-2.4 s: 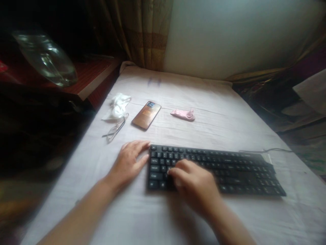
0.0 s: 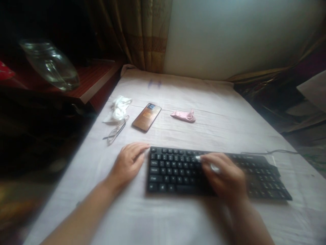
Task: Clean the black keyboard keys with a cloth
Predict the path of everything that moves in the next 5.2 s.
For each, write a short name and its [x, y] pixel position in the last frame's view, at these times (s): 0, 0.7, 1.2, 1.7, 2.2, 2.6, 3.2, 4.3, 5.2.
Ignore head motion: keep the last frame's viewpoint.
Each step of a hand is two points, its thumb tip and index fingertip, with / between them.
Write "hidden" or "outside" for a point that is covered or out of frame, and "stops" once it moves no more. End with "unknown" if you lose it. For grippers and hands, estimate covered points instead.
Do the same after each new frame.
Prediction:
small white wipe: [206, 163] [191, 169] [186, 178] [185, 181] [155, 183] [179, 187] [215, 189] [244, 186] [248, 183]
right hand: [206, 160]/[201, 160] [195, 168]/[187, 168] [192, 174]/[184, 175] [191, 179]/[182, 180] [162, 180]/[159, 186] [187, 185]/[179, 188] [224, 188]/[211, 187] [247, 188]/[237, 183] [255, 185]/[244, 179]

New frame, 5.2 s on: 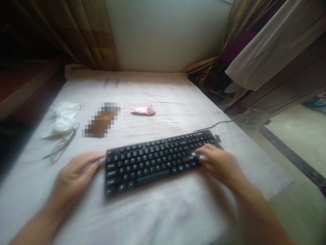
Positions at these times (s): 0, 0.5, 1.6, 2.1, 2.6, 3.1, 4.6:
small white wipe: [198, 156] [196, 155] [202, 168] [189, 177] [157, 190] [124, 203] [106, 188]
right hand: [202, 156]/[196, 154] [200, 156]/[193, 154] [203, 169]/[198, 167] [188, 175]/[183, 175] [160, 186]/[153, 185] [127, 193]/[127, 203] [110, 182]/[112, 188]

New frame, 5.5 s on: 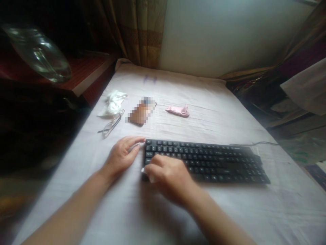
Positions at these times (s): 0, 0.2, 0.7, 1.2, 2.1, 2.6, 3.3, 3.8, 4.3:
black keyboard: [204, 161] [204, 161] [204, 161] [204, 161] [204, 161] [203, 162] [185, 155] [187, 155] [187, 155]
small white wipe: [146, 173] [146, 174] [146, 178] [162, 178] [177, 170] [190, 172] [249, 163] [229, 163] [214, 157]
left hand: [139, 146]/[144, 140] [139, 146]/[144, 140] [139, 146]/[145, 140] [140, 146]/[144, 140] [141, 146]/[144, 140] [151, 180]/[154, 144] [132, 161]/[140, 137] [143, 159]/[147, 137] [143, 161]/[147, 139]
right hand: [151, 170]/[150, 175] [148, 172]/[149, 178] [152, 175]/[151, 180] [169, 177]/[162, 180] [181, 167]/[174, 168] [196, 173]/[187, 172] [246, 160]/[240, 160] [229, 163]/[223, 161] [215, 159]/[209, 157]

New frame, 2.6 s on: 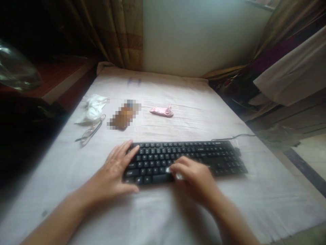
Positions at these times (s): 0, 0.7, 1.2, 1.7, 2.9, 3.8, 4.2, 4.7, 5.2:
black keyboard: [184, 161] [170, 155] stops
small white wipe: [173, 173] [228, 157] [210, 158] [196, 155] [195, 151] [201, 135] [220, 138] [229, 145] [235, 156]
left hand: [135, 185]/[136, 148] [115, 168]/[122, 143] [126, 165]/[128, 142] [126, 166]/[128, 143] [130, 169]/[130, 145] [128, 168]/[129, 144] stops
right hand: [178, 173]/[170, 173] [225, 154]/[221, 155] [211, 158]/[205, 158] [197, 156]/[192, 156] [195, 151]/[191, 150] [199, 137]/[194, 137] [215, 139]/[211, 139] [223, 145]/[220, 147] [228, 157]/[226, 160]

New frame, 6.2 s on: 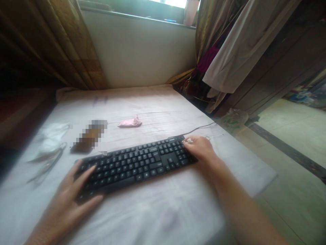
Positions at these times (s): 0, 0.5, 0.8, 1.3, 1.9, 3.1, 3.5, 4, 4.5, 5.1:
small white wipe: [188, 141] [196, 149] [184, 142] [195, 158] [181, 142] [177, 141] [181, 152] [189, 165] [184, 166] [180, 169]
left hand: [96, 192]/[94, 166] [96, 193]/[95, 168] [98, 193]/[97, 168] [98, 193]/[97, 167] [100, 193]/[96, 167] [100, 192]/[97, 167] [100, 193]/[97, 167] [100, 192]/[97, 167] [103, 194]/[100, 169] [105, 195]/[101, 170]
right hand: [186, 144]/[184, 144] [191, 148]/[189, 150] [183, 142]/[179, 141] [193, 159]/[189, 159] [179, 143]/[176, 143] [175, 142]/[171, 142] [179, 153]/[175, 151] [186, 164]/[182, 165] [183, 165]/[178, 165] [178, 167]/[173, 167]

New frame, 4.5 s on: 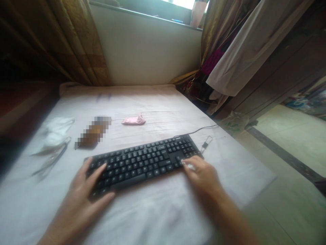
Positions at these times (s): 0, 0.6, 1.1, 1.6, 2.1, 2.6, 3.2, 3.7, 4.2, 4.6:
small white wipe: [187, 165] [183, 168] [180, 169] [150, 171] [99, 177] [93, 193] [87, 189] [105, 161] [120, 137] [120, 137]
left hand: [107, 189]/[106, 165] [110, 190]/[106, 165] [111, 191]/[109, 166] [85, 181]/[91, 170] [83, 180]/[91, 175] [78, 178]/[87, 171] [70, 177]/[78, 168] [82, 178]/[90, 170] [84, 177]/[91, 169] [84, 178]/[91, 169]
right hand: [187, 164]/[182, 163] [182, 166]/[177, 165] [178, 168]/[174, 166] [153, 170]/[148, 169] [101, 174]/[99, 175] [99, 188]/[98, 193] [92, 185]/[95, 188] [94, 213]/[95, 215] [120, 126]/[123, 122] [135, 121]/[138, 118]

